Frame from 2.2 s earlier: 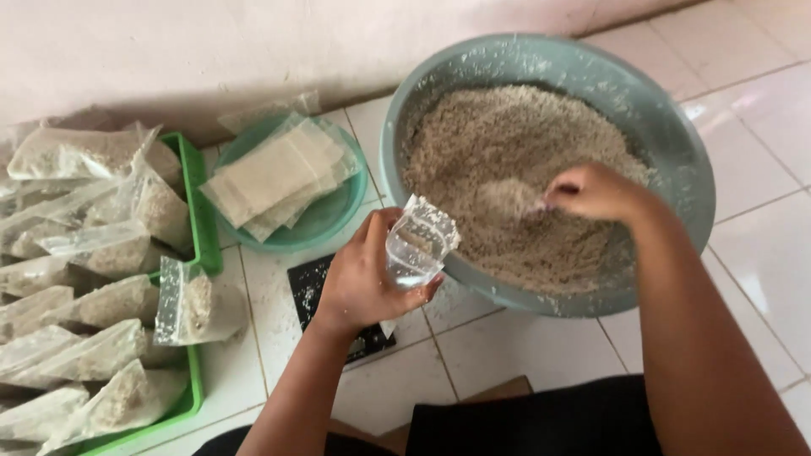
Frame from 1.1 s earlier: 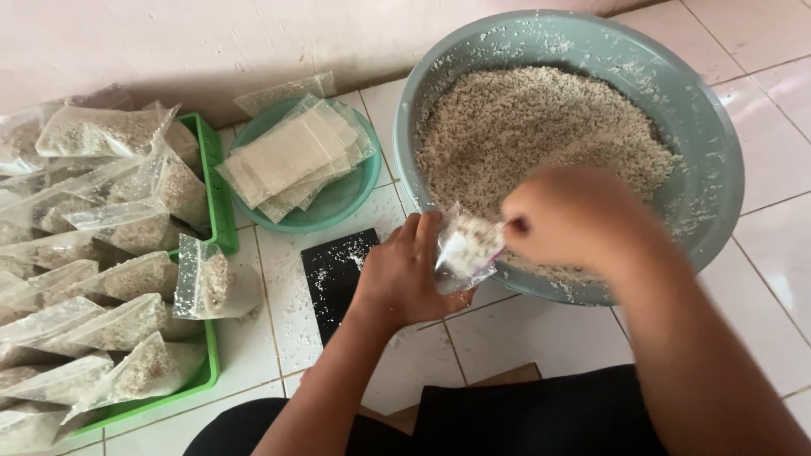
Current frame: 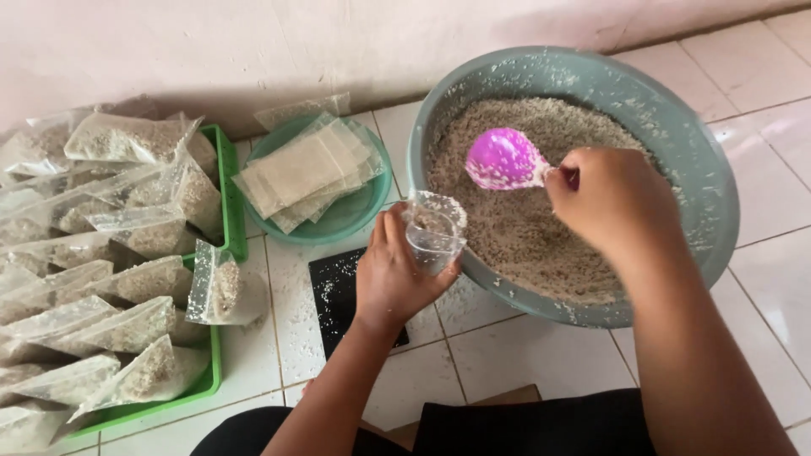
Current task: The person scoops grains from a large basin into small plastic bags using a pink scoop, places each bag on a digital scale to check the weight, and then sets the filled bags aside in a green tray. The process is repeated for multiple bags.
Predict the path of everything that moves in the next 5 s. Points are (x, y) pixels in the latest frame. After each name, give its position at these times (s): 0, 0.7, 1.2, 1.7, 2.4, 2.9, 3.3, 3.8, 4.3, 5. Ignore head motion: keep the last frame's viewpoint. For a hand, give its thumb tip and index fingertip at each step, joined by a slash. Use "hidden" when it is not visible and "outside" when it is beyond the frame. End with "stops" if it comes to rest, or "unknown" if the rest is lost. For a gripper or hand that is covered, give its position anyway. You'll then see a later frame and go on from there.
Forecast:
pink plastic scoop: (522, 166) (509, 234) (537, 192) (504, 217) (464, 220) (461, 223) (478, 208) (528, 203) (513, 231) (507, 190)
small clear plastic bag: (433, 236) (436, 235) (447, 244) (451, 254) (441, 241) (435, 240) (431, 236) (426, 229) (439, 239) (444, 242)
left hand: (461, 257)/(406, 209) (459, 269)/(414, 203) (467, 275)/(427, 217) (468, 283)/(428, 220) (467, 264)/(413, 210) (465, 259)/(408, 206) (459, 254)/(406, 206) (451, 265)/(403, 200) (457, 275)/(418, 210) (460, 274)/(421, 216)
right hand: (561, 182)/(571, 218) (533, 239)/(534, 247) (572, 193)/(565, 195) (542, 219)/(532, 222) (533, 248)/(514, 283) (505, 233)/(510, 263) (523, 221)/(533, 250) (557, 215)/(547, 210) (528, 230)/(529, 234) (547, 199)/(543, 213)

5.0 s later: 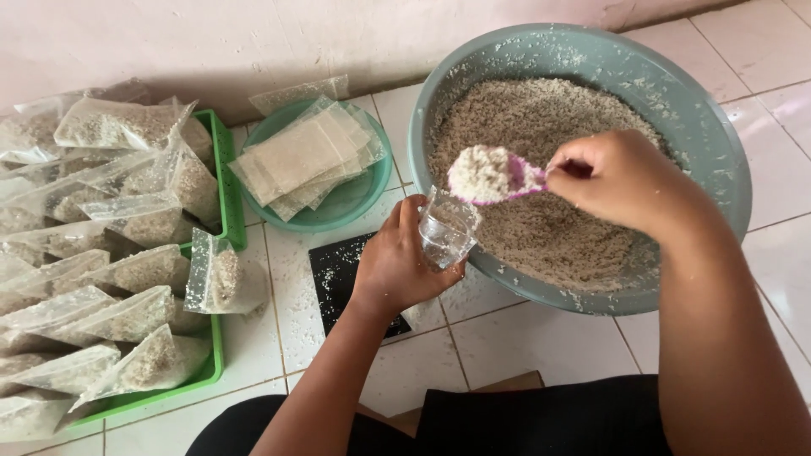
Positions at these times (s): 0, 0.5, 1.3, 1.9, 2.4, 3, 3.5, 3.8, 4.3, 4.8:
pink plastic scoop: (513, 177) (474, 214) (492, 211) (568, 151) (526, 236) (553, 260) stops
small clear plastic bag: (447, 231) (449, 231) (446, 230) (441, 223) (433, 223) (427, 250) (453, 309) (449, 316) (445, 321) (443, 323)
left hand: (464, 263)/(424, 205) (463, 261)/(422, 205) (461, 260)/(420, 202) (463, 254)/(414, 194) (455, 257)/(411, 200) (447, 285)/(415, 222) (472, 348)/(442, 291) (477, 370)/(434, 296) (452, 332)/(424, 313) (437, 326)/(414, 312)
right hand: (555, 186)/(551, 200) (506, 215)/(528, 258) (533, 218)/(538, 242) (612, 169)/(604, 184) (556, 239)/(552, 233) (456, 237)/(464, 244) (485, 297)/(490, 304) (474, 302)/(478, 308) (470, 302)/(478, 314) (466, 312)/(475, 324)

